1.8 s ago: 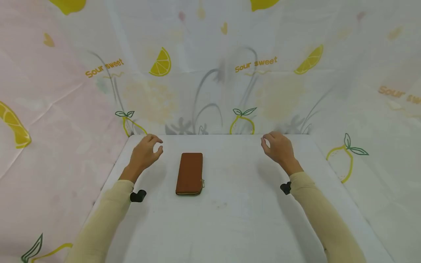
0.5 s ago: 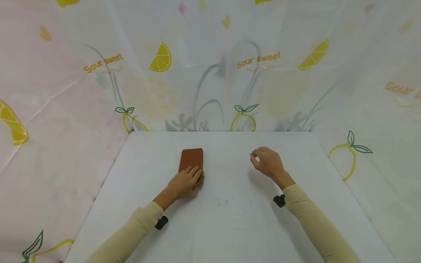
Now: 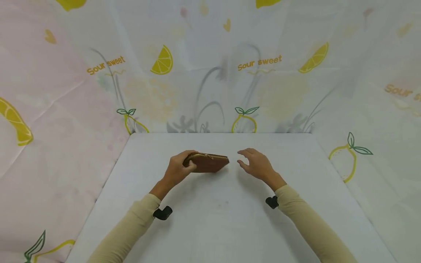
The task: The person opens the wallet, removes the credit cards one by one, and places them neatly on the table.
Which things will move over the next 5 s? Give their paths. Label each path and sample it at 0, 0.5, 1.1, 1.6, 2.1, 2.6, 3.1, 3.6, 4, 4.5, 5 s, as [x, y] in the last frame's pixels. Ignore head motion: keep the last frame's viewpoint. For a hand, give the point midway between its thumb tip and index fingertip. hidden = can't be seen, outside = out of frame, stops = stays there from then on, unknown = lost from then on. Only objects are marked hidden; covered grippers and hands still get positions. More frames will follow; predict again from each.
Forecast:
brown zip wallet: [208, 163] [212, 166] [217, 169] stops
left hand: [191, 158] [193, 161] [191, 165] [197, 162] [197, 163] [196, 163] [197, 164] stops
right hand: [234, 159] [226, 165] [230, 166] [222, 163] [209, 165] [206, 164] [212, 163] [229, 162] [242, 163] [241, 173] [239, 160]

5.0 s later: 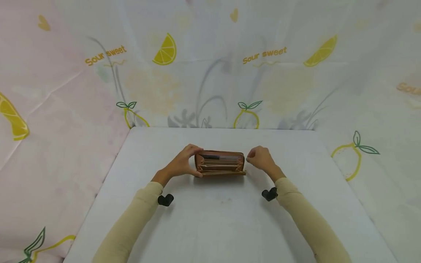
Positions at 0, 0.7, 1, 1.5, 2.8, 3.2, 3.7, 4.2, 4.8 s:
pale pink card: [228, 157] [225, 156] [224, 155] [223, 155] [223, 156] [225, 155] [228, 153] [241, 140] [255, 154]
right hand: [242, 157] [226, 157] [226, 156] [225, 155] [225, 155] [225, 154] [226, 151] [242, 137] [257, 150]

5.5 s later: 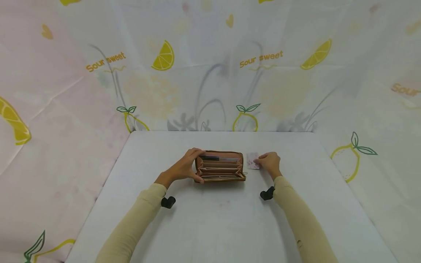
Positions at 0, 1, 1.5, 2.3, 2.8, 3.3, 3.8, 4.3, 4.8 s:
right hand: [254, 161] [253, 154] [247, 161] [224, 150] [222, 159] [222, 158] [222, 157] [222, 156] [222, 153]

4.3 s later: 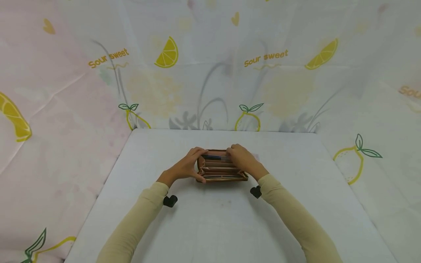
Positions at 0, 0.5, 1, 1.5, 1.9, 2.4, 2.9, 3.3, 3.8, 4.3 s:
gray-lilac card: [225, 158] [228, 155] [231, 151] [252, 143] [263, 151] [268, 161] stops
right hand: [225, 156] [225, 153] [229, 146] [253, 139] [265, 147] [271, 158] [270, 159] [268, 160] [263, 158] [233, 143]

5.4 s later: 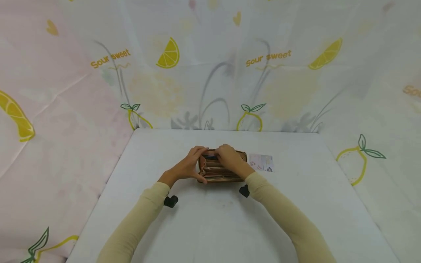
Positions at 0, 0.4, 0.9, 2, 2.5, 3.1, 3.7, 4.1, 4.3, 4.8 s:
right hand: [212, 156] [212, 158] [212, 158] [212, 157] [212, 157] [213, 157] [211, 154] [210, 152] [210, 152] [212, 147]

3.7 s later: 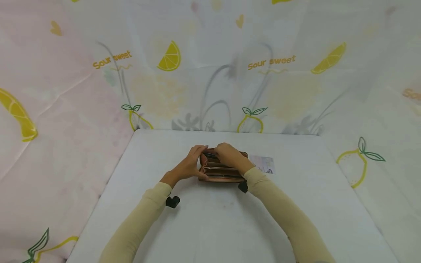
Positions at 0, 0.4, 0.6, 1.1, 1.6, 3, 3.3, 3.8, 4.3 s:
blue card: [210, 153] [210, 152] [211, 152] [212, 150] [232, 138] [281, 170] stops
right hand: [212, 155] [211, 153] [210, 153] [213, 149] [234, 139] [285, 172] [284, 172] [282, 174] [263, 158]

